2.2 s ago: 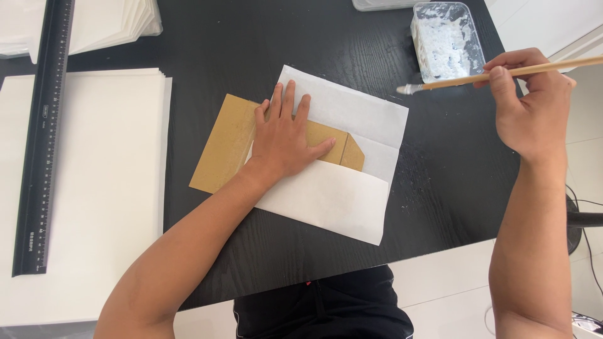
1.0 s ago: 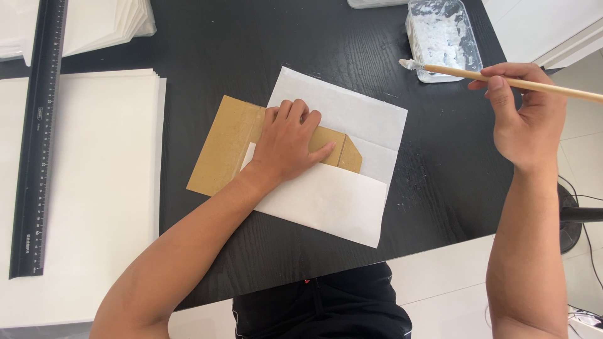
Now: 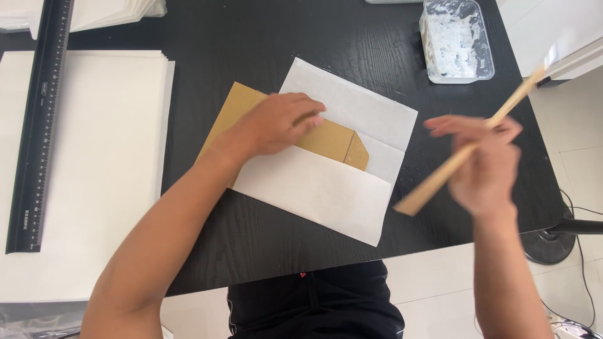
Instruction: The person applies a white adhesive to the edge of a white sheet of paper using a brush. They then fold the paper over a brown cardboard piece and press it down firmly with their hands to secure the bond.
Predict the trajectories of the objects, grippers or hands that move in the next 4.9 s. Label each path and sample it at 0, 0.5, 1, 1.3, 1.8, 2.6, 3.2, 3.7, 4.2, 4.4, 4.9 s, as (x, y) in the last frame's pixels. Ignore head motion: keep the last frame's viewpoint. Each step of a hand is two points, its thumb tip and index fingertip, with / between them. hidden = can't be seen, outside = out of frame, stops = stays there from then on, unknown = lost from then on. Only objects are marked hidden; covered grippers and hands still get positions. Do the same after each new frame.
wooden glue brush: (481, 134) (421, 152) (416, 156) (410, 168) (417, 166) (422, 165) (423, 165) (427, 163) (427, 161) (427, 162) (388, 167)
left hand: (318, 117)/(323, 112) (311, 105)/(312, 109) (313, 104)/(312, 111) (312, 109)/(311, 112) (320, 146)/(308, 137) (304, 158)/(299, 147) (312, 157)/(301, 144) (303, 152)/(298, 143) (307, 157)/(301, 143) (306, 153)/(301, 145) (307, 148)/(302, 143)
right hand: (463, 136)/(442, 141) (374, 187)/(396, 178) (372, 188)/(391, 180) (376, 187)/(394, 183) (383, 180)/(399, 186) (386, 179)/(400, 184) (390, 176)/(399, 181) (391, 174)/(400, 179) (392, 171)/(401, 176) (393, 172)/(403, 176) (349, 200)/(366, 204)

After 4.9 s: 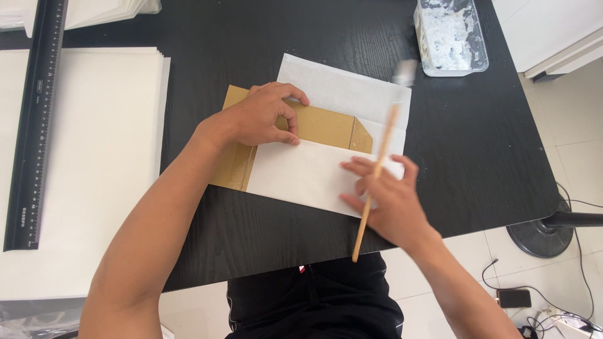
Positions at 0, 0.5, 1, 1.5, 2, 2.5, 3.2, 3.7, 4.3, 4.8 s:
wooden glue brush: (382, 160) (338, 179) (402, 168) (513, 94) (500, 78) (503, 82) (504, 82) (508, 88) stops
left hand: (302, 143)/(297, 138) (304, 130)/(302, 120) (319, 119)/(310, 112) (324, 124)/(307, 111) (322, 124)/(318, 103) stops
right hand: (344, 194)/(360, 197) (311, 213)/(331, 203) (387, 170)/(376, 143) (488, 81)/(477, 85) (467, 71)/(458, 77) (469, 78)/(461, 84) (476, 72)/(472, 81) (483, 83)/(483, 86) (471, 86)/(472, 84) (469, 85)/(467, 85)

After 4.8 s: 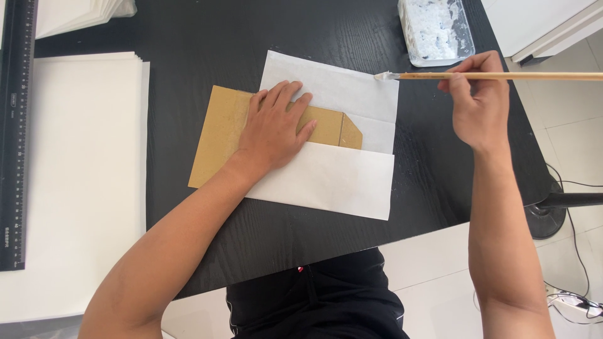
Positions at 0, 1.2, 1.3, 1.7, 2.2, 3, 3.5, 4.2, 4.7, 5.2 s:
wooden glue brush: (493, 75) (509, 75) (510, 73) (511, 73) (511, 53) (463, 79) stops
brown cardboard template: (274, 139) (274, 139) (274, 139) (274, 139) (274, 139) (274, 140) (265, 140) stops
left hand: (312, 121)/(308, 97) (312, 121)/(308, 98) (313, 121)/(308, 97) (312, 121)/(308, 97) (313, 123)/(306, 109) (316, 121)/(314, 105) (256, 230)/(247, 200) (281, 211)/(279, 175) stops
right hand: (457, 74)/(456, 74) (480, 78)/(477, 77) (485, 73)/(482, 72) (485, 75)/(482, 73) (493, 48)/(499, 41) (383, 141)/(371, 121) (332, 152)/(331, 126) (336, 149)/(329, 127) (439, 148)/(406, 144) (441, 153)/(405, 141)

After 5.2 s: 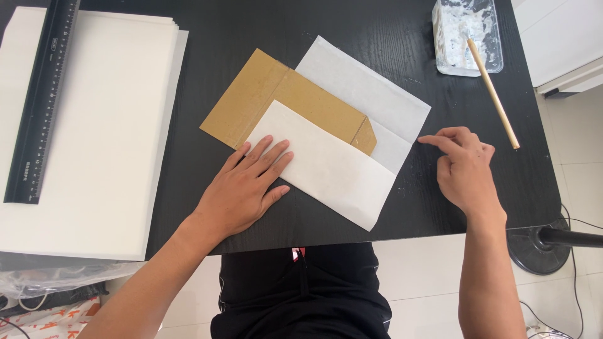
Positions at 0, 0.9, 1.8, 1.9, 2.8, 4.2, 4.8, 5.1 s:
left hand: (287, 189)/(292, 154) (289, 192)/(293, 157) (288, 191)/(297, 161) (287, 190)/(299, 163) (305, 183)/(317, 159) (310, 178)/(319, 151) stops
right hand: (455, 160)/(421, 143) (394, 76)/(400, 73) (375, 65)/(377, 73) (375, 65)/(377, 72) (360, 97)/(364, 100) (342, 137)/(348, 137) (348, 126)/(353, 127) (354, 120)/(358, 118)

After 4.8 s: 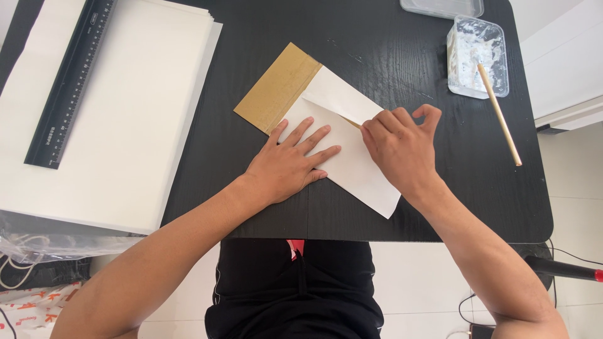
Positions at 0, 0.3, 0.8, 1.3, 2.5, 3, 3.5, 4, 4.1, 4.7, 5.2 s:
white sheet of paper: (351, 140) (350, 140) (350, 139) (350, 139) (351, 139) (354, 138) (347, 145) (319, 134) stops
brown cardboard template: (318, 108) (318, 108) (318, 108) (318, 108) (318, 108) (322, 105) (328, 108) (319, 94) (320, 91) (318, 96) (318, 96)
left hand: (328, 173)/(337, 149) (328, 173)/(337, 149) (328, 173)/(336, 148) (328, 173)/(336, 149) (330, 173)/(336, 149) (329, 169)/(336, 148) (294, 132)/(295, 111) (289, 88)/(292, 82) (291, 86)/(292, 80) (303, 122)/(320, 133) (302, 125)/(318, 145)
right hand: (367, 129)/(371, 130) (374, 123)/(377, 122) (361, 138)/(364, 138) (360, 140)/(363, 141) (317, 163)/(337, 116) (392, 212)/(421, 185) (410, 136)/(408, 124) (333, 97)/(326, 79) (331, 89)/(324, 70) (336, 85)/(327, 65) (338, 81)/(328, 63)

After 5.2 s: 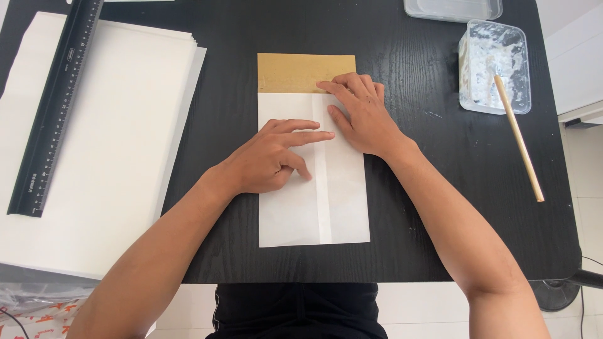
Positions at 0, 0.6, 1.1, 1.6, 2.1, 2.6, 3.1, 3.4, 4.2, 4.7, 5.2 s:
left hand: (290, 161)/(309, 182) (286, 137)/(327, 120) (308, 151)/(322, 127) (308, 155)/(312, 116) (312, 159)/(312, 139) (311, 158)/(308, 126) (291, 130)/(294, 103) (289, 129)/(291, 102) (285, 125)/(288, 102) stops
right hand: (332, 107)/(320, 88) (325, 116)/(313, 96) (330, 115)/(317, 108) (337, 116)/(325, 92) (334, 117)/(325, 90) (314, 130)/(323, 89) (323, 117)/(313, 92) (319, 118)/(313, 77) (303, 217)/(309, 154) (288, 307)/(288, 243) (275, 335)/(262, 303)

